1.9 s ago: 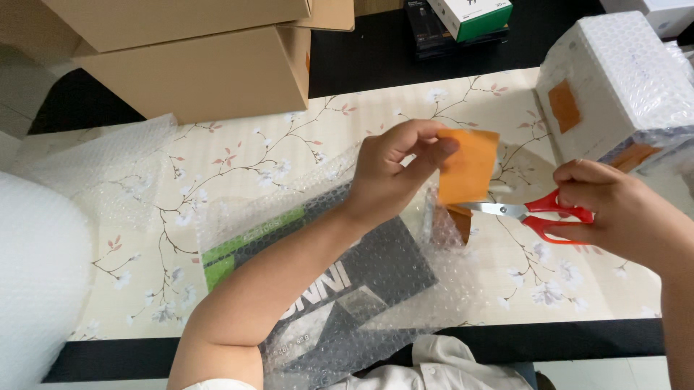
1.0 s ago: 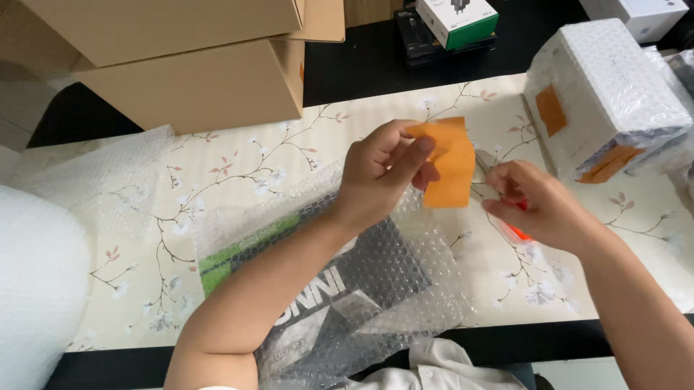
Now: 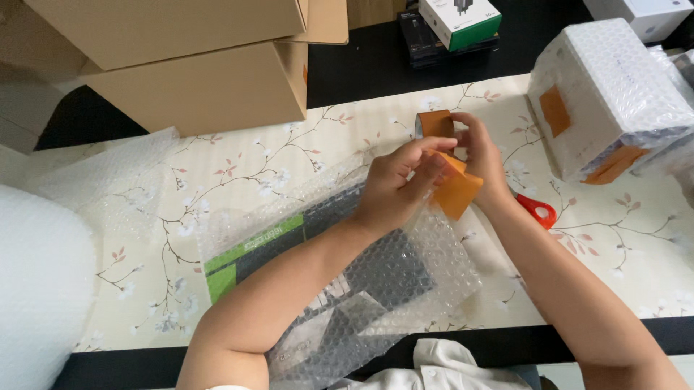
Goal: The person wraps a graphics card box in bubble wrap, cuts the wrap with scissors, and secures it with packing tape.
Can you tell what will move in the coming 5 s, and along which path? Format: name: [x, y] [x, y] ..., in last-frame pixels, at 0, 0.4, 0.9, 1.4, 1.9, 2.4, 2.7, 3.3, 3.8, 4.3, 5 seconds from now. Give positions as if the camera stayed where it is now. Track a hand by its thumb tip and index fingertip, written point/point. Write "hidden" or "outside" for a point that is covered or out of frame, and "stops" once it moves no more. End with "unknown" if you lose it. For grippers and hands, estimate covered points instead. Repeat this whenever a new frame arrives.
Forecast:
bubble-wrapped graphics card box: [325, 285] [325, 285] [325, 285] [325, 285] [317, 284] [319, 286] [318, 285] [307, 297] [358, 149] [315, 145] [268, 143]
brown packing tape roll: [435, 128] [445, 152] stops
strip of orange-brown tape: [455, 186] [457, 191] [487, 183] [579, 146] [574, 212] [600, 206] [588, 209] [522, 228] [618, 202] [560, 317] [306, 217]
left hand: [445, 159]/[452, 144] [457, 172]/[458, 164] [462, 240]/[446, 150] [398, 172]/[400, 166] [367, 213]/[345, 149] [400, 224]/[416, 183] [396, 221]/[406, 208] [398, 221]/[362, 222] [304, 32]/[264, 86] [353, 127]/[298, 132] [286, 53]/[278, 84]
right hand: [439, 156]/[454, 116] [468, 184]/[476, 168] [525, 153]/[529, 156] [588, 137]/[590, 131] [626, 207]/[540, 194] [656, 200]/[577, 194] [638, 203]/[577, 190] [548, 225]/[514, 215] [689, 210]/[604, 170] [609, 350]/[549, 205] [300, 228]/[305, 124]

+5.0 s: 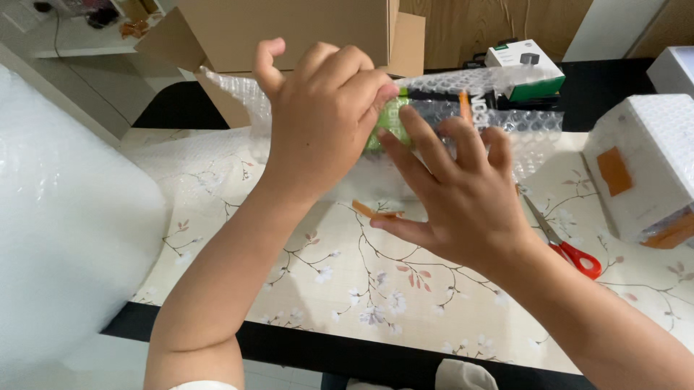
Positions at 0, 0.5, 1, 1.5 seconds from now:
bubble-wrapped graphics card box: [390, 135] [397, 133] [407, 128] [410, 126]
strip of orange-brown tape: [374, 212] [375, 193] [452, 151] [536, 62]
left hand: [390, 80]/[377, 102] [397, 87]/[394, 89] [409, 112]/[388, 98] [384, 87]/[394, 76]
right hand: [367, 220]/[389, 136] [379, 202]/[393, 103] [467, 152]/[463, 115] [597, 53]/[526, 44]

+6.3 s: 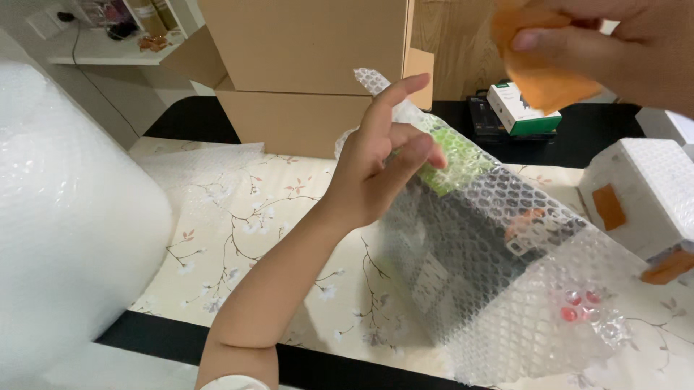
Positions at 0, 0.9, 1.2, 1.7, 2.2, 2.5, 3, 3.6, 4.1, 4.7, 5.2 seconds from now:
bubble-wrapped graphics card box: [477, 238] [474, 242] [469, 247] [466, 246] [462, 241] [464, 239] [468, 235] [468, 242] [463, 243] [460, 247] [463, 241]
strip of orange-brown tape: hidden [492, 137] [475, 176] [460, 163] [432, 146] [440, 140] [446, 155] [449, 168] [453, 166] [464, 180] [468, 178]
left hand: [428, 143]/[425, 80] [431, 149]/[424, 149] [417, 154]/[412, 143] [401, 142]/[396, 135] [385, 130]/[375, 135] [389, 131]/[380, 138] [402, 176]/[418, 139] [434, 183]/[426, 156] [435, 179]/[459, 120] [441, 186]/[460, 147] [437, 178]/[461, 147]

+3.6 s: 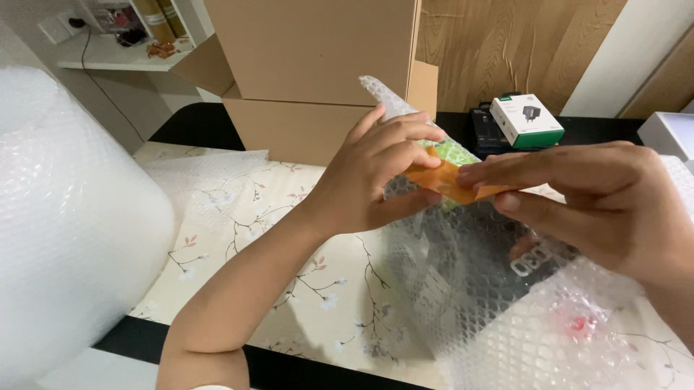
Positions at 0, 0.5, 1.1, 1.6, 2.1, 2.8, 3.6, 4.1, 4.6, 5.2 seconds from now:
bubble-wrapped graphics card box: [472, 255] [467, 256] [463, 260] [467, 254] [464, 257] [464, 255] [476, 257] [459, 156] [445, 243] [426, 263]
strip of orange-brown tape: [453, 181] [458, 179] [468, 193] [472, 191] [467, 215] [466, 214] [490, 210] hidden hidden hidden
left hand: [438, 195]/[430, 168] [439, 191]/[464, 134] [445, 198]/[464, 160] [441, 190]/[465, 160] [435, 207]/[461, 167] [437, 216]/[464, 165] [447, 251]/[478, 166] [349, 130]/[342, 121] [341, 204]/[359, 216] [335, 220]/[341, 230]
right hand: [501, 196]/[475, 185] [502, 200]/[481, 187] [517, 224]/[494, 205] [525, 211]/[507, 208] [521, 246]/[494, 232] [506, 314]/[460, 203] [667, 225]/[650, 188] [597, 251]/[543, 195] [545, 248]/[530, 237] [578, 253]/[487, 250]

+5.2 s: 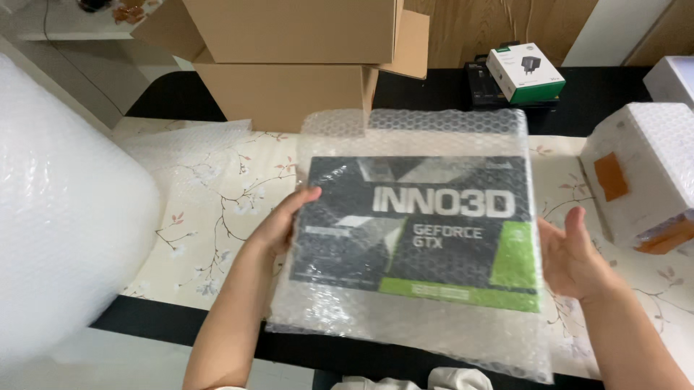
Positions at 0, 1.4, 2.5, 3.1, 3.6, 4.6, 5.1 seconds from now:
bubble-wrapped graphics card box: [418, 230] [438, 212] [419, 239] [442, 224] [460, 229] [453, 216] [447, 216]
left hand: [321, 190]/[329, 200] [337, 202]/[302, 171] [289, 277]/[310, 235] [302, 191]/[315, 173] [337, 191]/[325, 156] [329, 172]/[351, 155] [336, 180]/[349, 167]
right hand: [574, 212]/[481, 213] [525, 235]/[556, 168] [522, 299]/[517, 257] [547, 259]/[545, 208] [610, 245]/[580, 193] [572, 182]/[573, 174] [557, 185]/[544, 185]

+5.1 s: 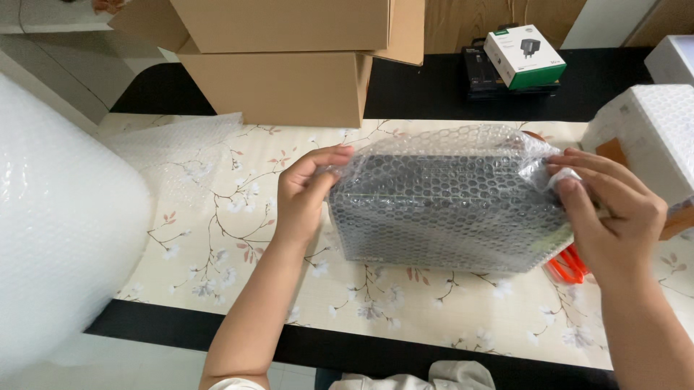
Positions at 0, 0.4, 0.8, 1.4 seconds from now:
bubble-wrapped graphics card box: [450, 208] [458, 214] [457, 216] [463, 216]
left hand: [334, 173]/[347, 159] [326, 180]/[359, 137] [353, 177]/[369, 140] [327, 179]/[346, 167]
right hand: [565, 173]/[551, 172] [636, 187]/[635, 169] [581, 164]/[583, 158] [607, 189]/[603, 175]

